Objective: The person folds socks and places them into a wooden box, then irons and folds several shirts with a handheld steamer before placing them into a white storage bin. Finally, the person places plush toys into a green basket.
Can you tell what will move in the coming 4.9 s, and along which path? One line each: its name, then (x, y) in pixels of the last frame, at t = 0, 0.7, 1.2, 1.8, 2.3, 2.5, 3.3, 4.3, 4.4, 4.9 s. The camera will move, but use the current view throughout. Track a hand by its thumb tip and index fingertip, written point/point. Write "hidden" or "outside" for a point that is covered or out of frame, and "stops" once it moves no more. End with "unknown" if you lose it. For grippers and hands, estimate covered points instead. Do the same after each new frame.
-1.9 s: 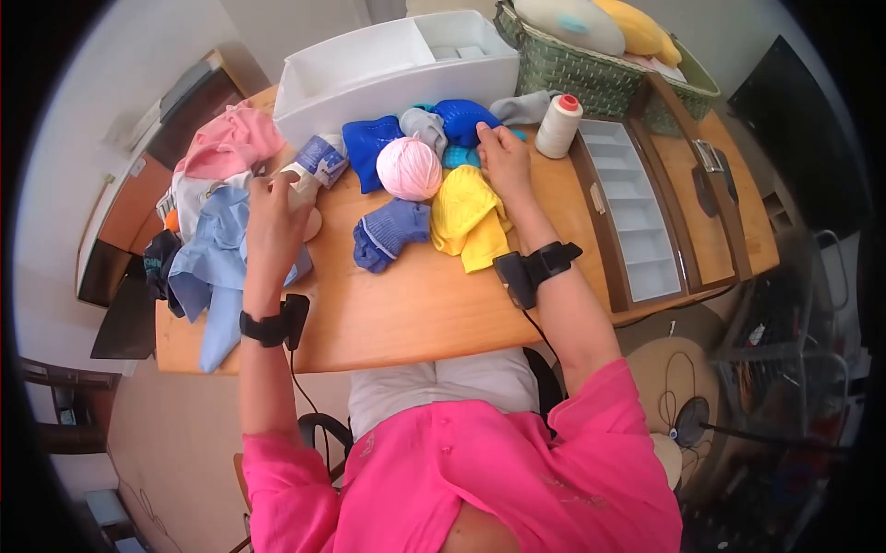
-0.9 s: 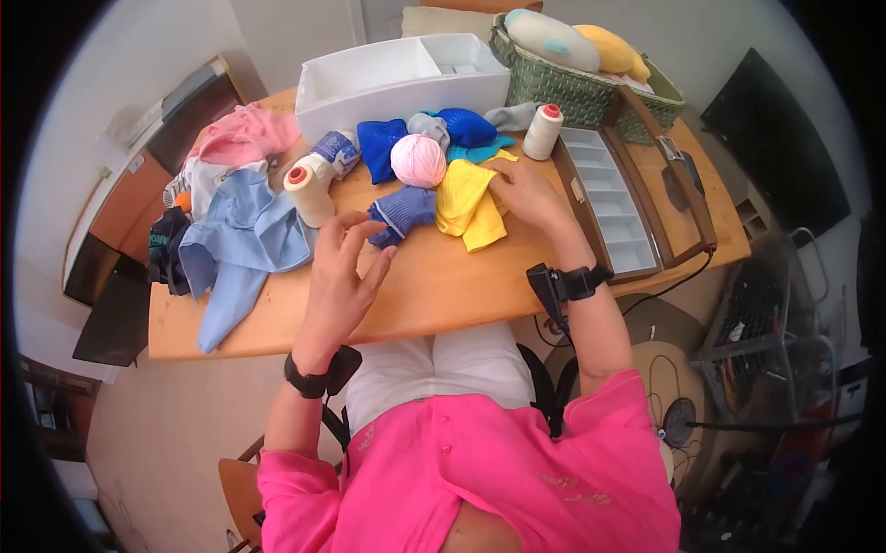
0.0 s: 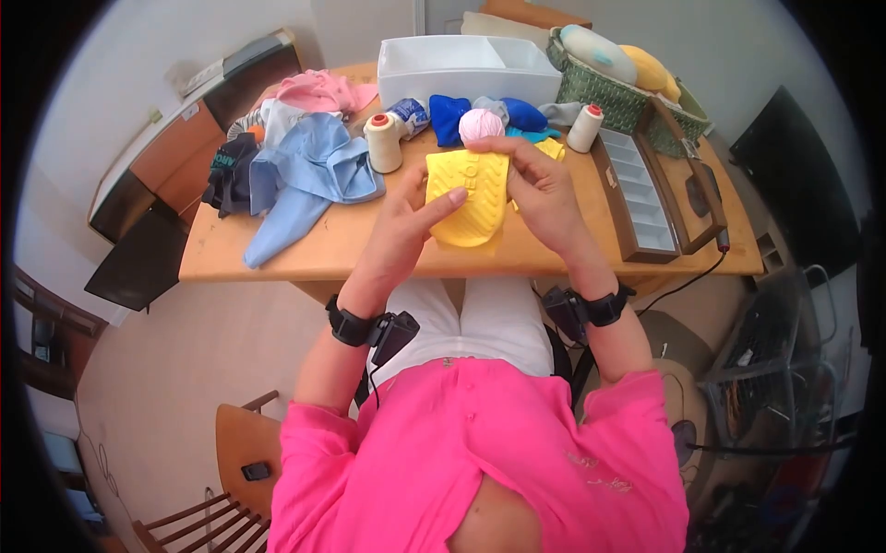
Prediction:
yellow sock: (467, 198) (454, 204) (469, 206) (464, 218) (457, 220) (455, 222) (466, 230) (648, 236) stops
left hand: (461, 191)/(457, 163) (451, 198)/(423, 151) (469, 224)/(449, 165) (449, 214)/(452, 193) (445, 211)/(452, 201) (445, 210)/(453, 200) (455, 233)/(450, 196) (361, 217)/(361, 211) stops
right hand: (501, 164)/(475, 146) (483, 212)/(476, 163) (481, 228)/(476, 192) (475, 218)/(465, 199) (479, 215)/(456, 195) (474, 220)/(455, 197) (474, 249)/(472, 212) (655, 241)/(650, 227) stops

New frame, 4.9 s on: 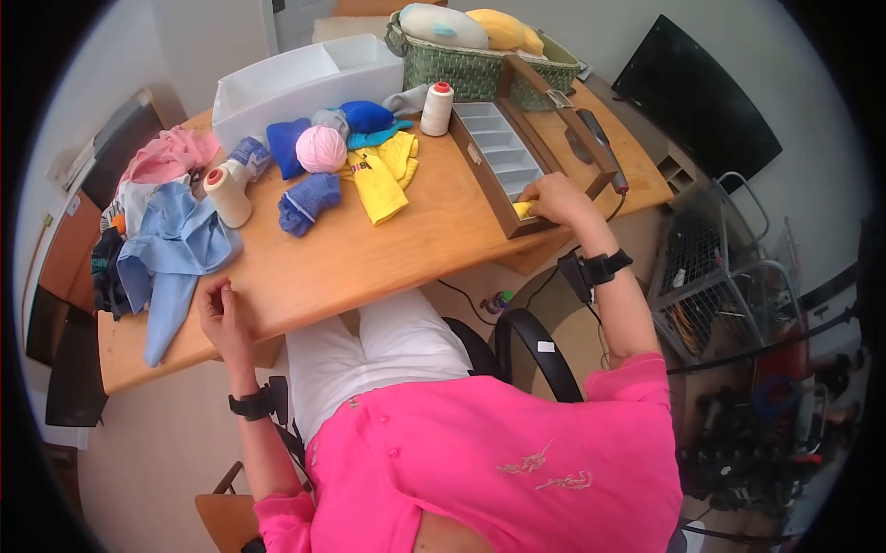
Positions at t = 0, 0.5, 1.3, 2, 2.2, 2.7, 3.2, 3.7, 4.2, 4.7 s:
yellow sock: (377, 187) (377, 187) (382, 172) (306, 143) (300, 143) (314, 140) (311, 132) (310, 132) (323, 129) (332, 131)
left hand: (225, 287)/(225, 280) (256, 208)/(259, 202) (303, 125)/(314, 125) (284, 123)/(303, 121) (281, 119)/(307, 118) (301, 124)/(327, 126) (305, 121)/(326, 116) (308, 131)/(317, 122) (307, 127)/(324, 115) (333, 138)/(332, 123)
right hand: (534, 209)/(526, 199) (526, 174)/(520, 160) (381, 151)/(386, 154) (347, 139)/(332, 129) (344, 157)/(318, 137) (333, 158)/(337, 152) (339, 141)/(342, 150) (333, 165)/(321, 135) (343, 147)/(339, 132) (355, 128)/(350, 125)

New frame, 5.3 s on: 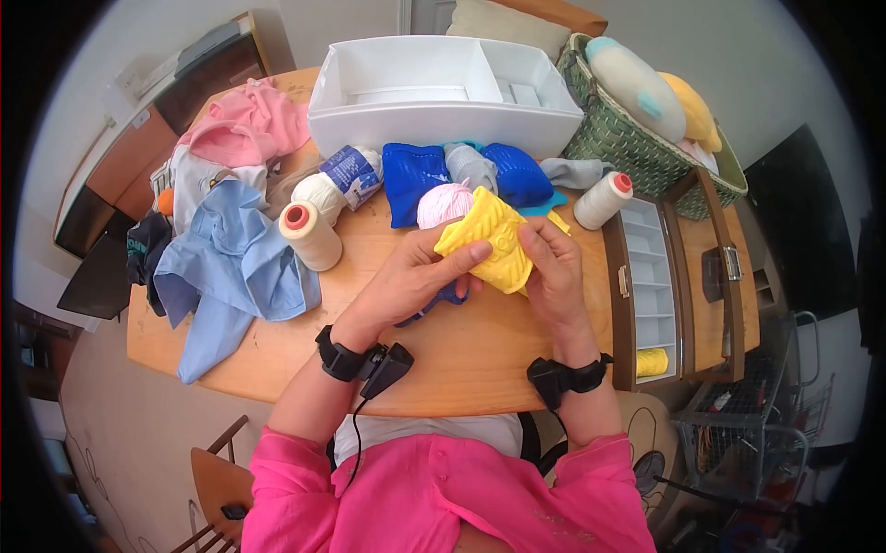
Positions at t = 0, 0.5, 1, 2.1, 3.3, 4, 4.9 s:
yellow sock: (486, 241) (489, 234) (493, 221) (498, 224) (649, 326) stops
left hand: (486, 252)/(497, 249) (486, 249)/(492, 220) (473, 233)/(478, 207) (474, 230)/(464, 179) (481, 247)/(483, 203) (481, 244)/(485, 214) (477, 243)/(487, 233)
right hand: (524, 232)/(506, 226) (524, 228)/(501, 216) (504, 242)/(501, 209) (506, 245)/(496, 220) (663, 338)/(662, 318) (660, 337)/(656, 322) (660, 318)/(654, 312)

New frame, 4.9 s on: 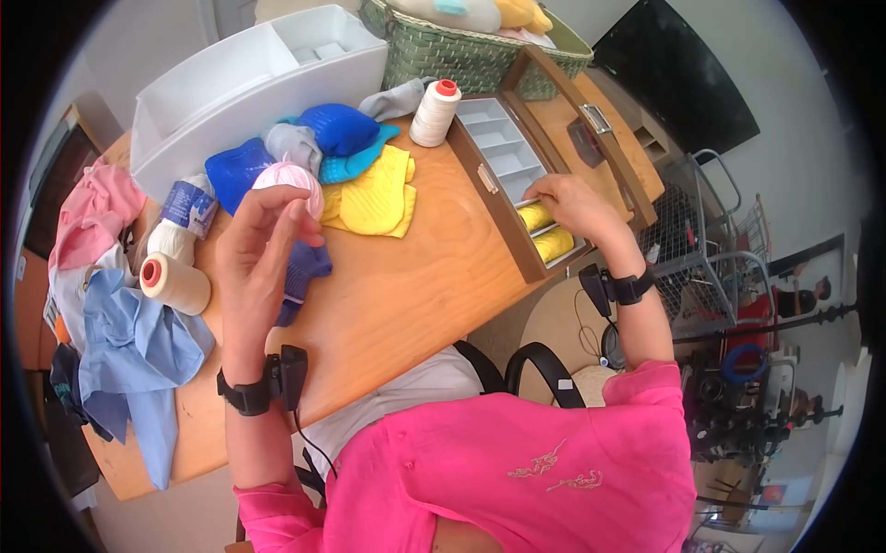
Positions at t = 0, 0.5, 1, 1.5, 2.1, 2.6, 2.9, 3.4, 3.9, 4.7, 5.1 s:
yellow sock: (375, 191) (375, 191) (349, 192) (278, 160) (174, 218) (157, 219) (148, 200) (163, 192) (166, 204) (176, 185) (164, 198)
left hand: (297, 206)/(306, 191) (286, 202)/(297, 192) (286, 204)/(296, 196) (319, 237)/(281, 151) (163, 189)/(206, 146) (154, 197)/(179, 165) (169, 186)/(202, 159) (222, 185)/(222, 152) (216, 188)/(216, 161) (252, 197)/(242, 158) (232, 197)/(233, 161)
right hand: (541, 198)/(534, 195) (406, 236)/(401, 201) (395, 219)/(395, 209) (381, 136)/(379, 135) (282, 161)/(270, 181) (275, 226)/(262, 181) (272, 200)/(257, 181) (279, 171)/(273, 164) (275, 223)/(238, 179) (273, 212)/(267, 182) (279, 218)/(252, 188)

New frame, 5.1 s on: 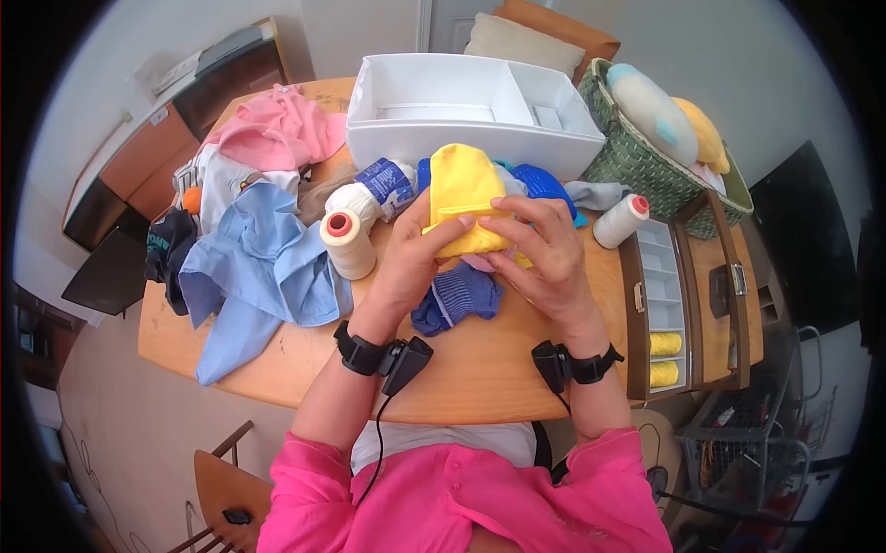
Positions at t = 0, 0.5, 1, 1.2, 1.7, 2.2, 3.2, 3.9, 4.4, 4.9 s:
yellow sock: (467, 202) (478, 204) (476, 210) (482, 210) (482, 215) (482, 225) (486, 229) (679, 298) (661, 312) (655, 314)
left hand: (467, 216)/(471, 184) (474, 224)/(472, 183) (467, 208)/(472, 187) (476, 215)/(481, 191) (489, 228)/(482, 187) (501, 239)/(482, 205) (475, 212)/(474, 206) (437, 183)/(461, 208) (445, 191)/(463, 211) (448, 195)/(464, 214)
right hand: (491, 253)/(491, 221) (486, 251)/(498, 226) (487, 257)/(489, 223) (493, 254)/(495, 216) (496, 240)/(508, 209) (496, 245)/(514, 197) (494, 248)/(499, 211) (693, 312)/(697, 293) (677, 323)/(678, 305) (665, 324)/(666, 306)

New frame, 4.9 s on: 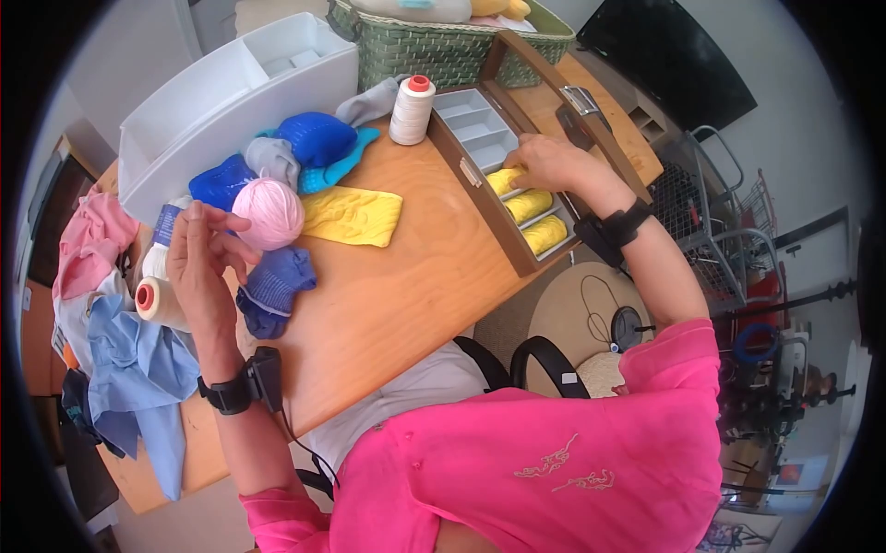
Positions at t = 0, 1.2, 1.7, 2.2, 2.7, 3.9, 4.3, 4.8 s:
yellow sock: (505, 180) (503, 178) (497, 177) (486, 174) (464, 169) stops
yellow sock: (352, 217) (352, 217) (352, 217) (347, 205) (289, 208) (257, 202) (271, 218) (224, 201)
left hand: (190, 211)/(219, 215) (204, 207)/(225, 216) (209, 209)/(230, 218) (231, 209)/(252, 224) (205, 213)/(247, 194) (201, 219)/(186, 190) (211, 217)/(198, 183) (141, 224)/(239, 187)
right hand: (518, 184)/(510, 166) (500, 180)/(516, 159) (373, 203)/(389, 174) (305, 198)/(317, 190) (240, 178)/(223, 174) (237, 196)/(236, 164) (228, 209)/(230, 185) (221, 204)/(204, 174)

